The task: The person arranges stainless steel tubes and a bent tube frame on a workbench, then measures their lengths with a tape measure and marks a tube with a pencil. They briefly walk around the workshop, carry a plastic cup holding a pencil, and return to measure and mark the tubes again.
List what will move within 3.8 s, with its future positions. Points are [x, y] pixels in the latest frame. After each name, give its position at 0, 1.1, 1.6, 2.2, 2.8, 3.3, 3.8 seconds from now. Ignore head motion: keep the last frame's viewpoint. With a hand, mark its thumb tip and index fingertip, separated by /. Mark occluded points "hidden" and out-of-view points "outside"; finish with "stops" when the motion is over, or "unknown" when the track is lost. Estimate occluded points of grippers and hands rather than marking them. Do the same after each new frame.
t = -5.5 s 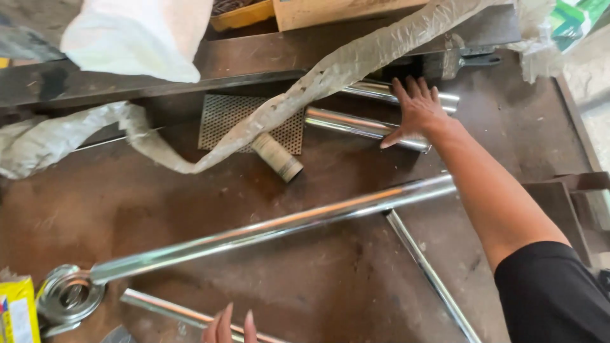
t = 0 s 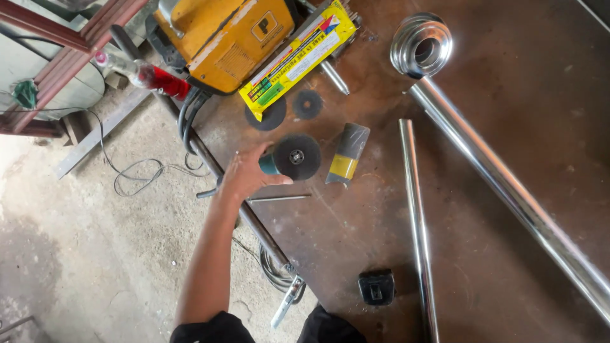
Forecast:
black tape measure: [376, 288] [376, 288] [376, 288] [376, 288] [342, 259] [302, 190] [304, 213]
teal angle grinder: [270, 164] [260, 141] [271, 142] stops
short gray pipe with yellow tape: [348, 153] [348, 153] [326, 34] [356, 116] stops
thin stainless steel tube: [418, 229] [418, 229] [418, 229] [418, 229] [455, 302] [449, 305] [445, 313]
left hand: [292, 178]/[273, 138] [295, 158]/[274, 139] [358, 82]/[329, 59] [359, 201]/[347, 185] [356, 271]/[345, 242] [306, 205]/[303, 185] [325, 221]/[319, 199]

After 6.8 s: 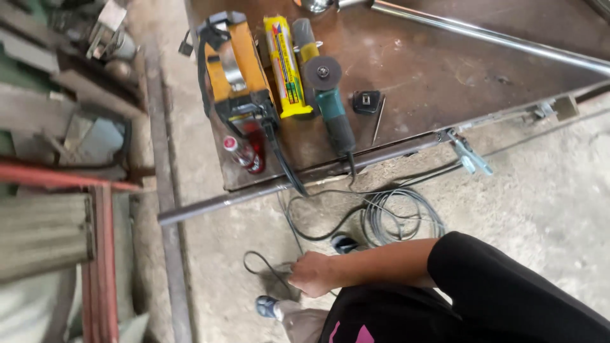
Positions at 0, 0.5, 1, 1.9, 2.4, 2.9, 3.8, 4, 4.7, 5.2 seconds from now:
right hand: [308, 288]/[306, 280] [211, 275]/[218, 265] [131, 233]/[135, 226] [89, 111]/[102, 108] outside outside outside outside outside outside

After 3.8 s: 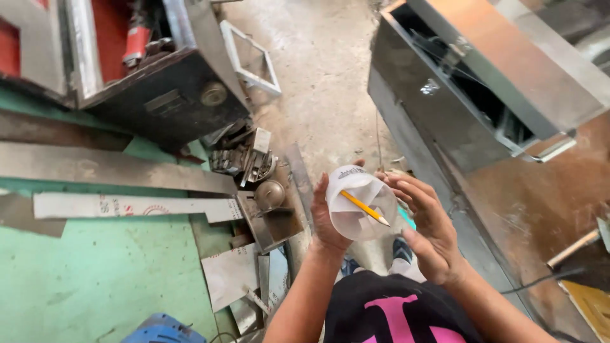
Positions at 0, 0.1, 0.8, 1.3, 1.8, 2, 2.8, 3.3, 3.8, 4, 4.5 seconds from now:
translucent plastic cup: [361, 203] [376, 204] [481, 151] [573, 154] [532, 162] [529, 169] [575, 172] [594, 168] [552, 165] [551, 166] [506, 185]
yellow pencil: [364, 208] [379, 213] [501, 173] [531, 176] [554, 177] [550, 170] [609, 204] outside [584, 200] [559, 208] [521, 180]
left hand: [319, 176]/[356, 161] [342, 170]/[383, 158] [483, 138]/[472, 114] [574, 172]/[580, 121] [535, 151]/[517, 135] [518, 135]/[510, 148] [579, 171]/[563, 141] [599, 180]/[590, 141] [568, 154]/[540, 138] [566, 151]/[538, 141] [498, 148]/[487, 172]
right hand: [396, 239]/[392, 183] [435, 230]/[427, 181] [511, 180]/[496, 174] [547, 169]/[530, 161] outside/[587, 164] outside [574, 185]/[556, 172] [581, 188]/[570, 182] [579, 185]/[565, 188] [573, 185]/[558, 191] [578, 172]/[559, 180]

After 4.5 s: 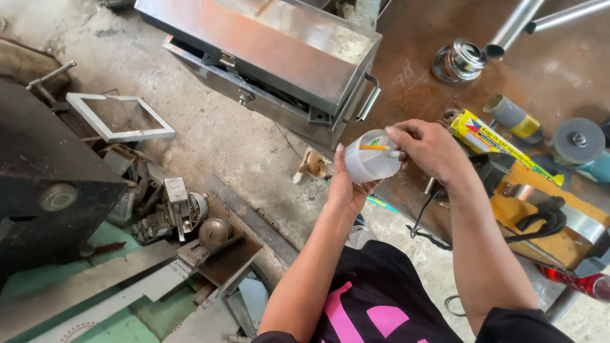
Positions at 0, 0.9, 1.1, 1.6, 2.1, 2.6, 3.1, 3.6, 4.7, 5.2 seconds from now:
translucent plastic cup: [373, 157] [386, 147] [400, 144] [377, 141] [386, 147] [383, 148] [368, 152] [347, 173] [193, 296] hidden
yellow pencil: [376, 148] [424, 135] [433, 126] [416, 117] [400, 107] [400, 107] [400, 107] [401, 106] [152, 274] hidden
left hand: [337, 140]/[355, 153] [379, 137]/[357, 133] [414, 149]/[380, 128] [359, 131]/[354, 139] [378, 137]/[360, 132] [381, 140]/[357, 134] [334, 148]/[347, 156] [316, 164]/[337, 162] [232, 301]/[247, 278] unknown
right hand: [393, 130]/[394, 137] [416, 124]/[398, 125] [418, 127]/[403, 126] [409, 138]/[404, 122] [395, 148]/[399, 135] [391, 153]/[393, 145] [393, 140]/[393, 126] [392, 105]/[409, 114] [218, 289]/[196, 280] unknown

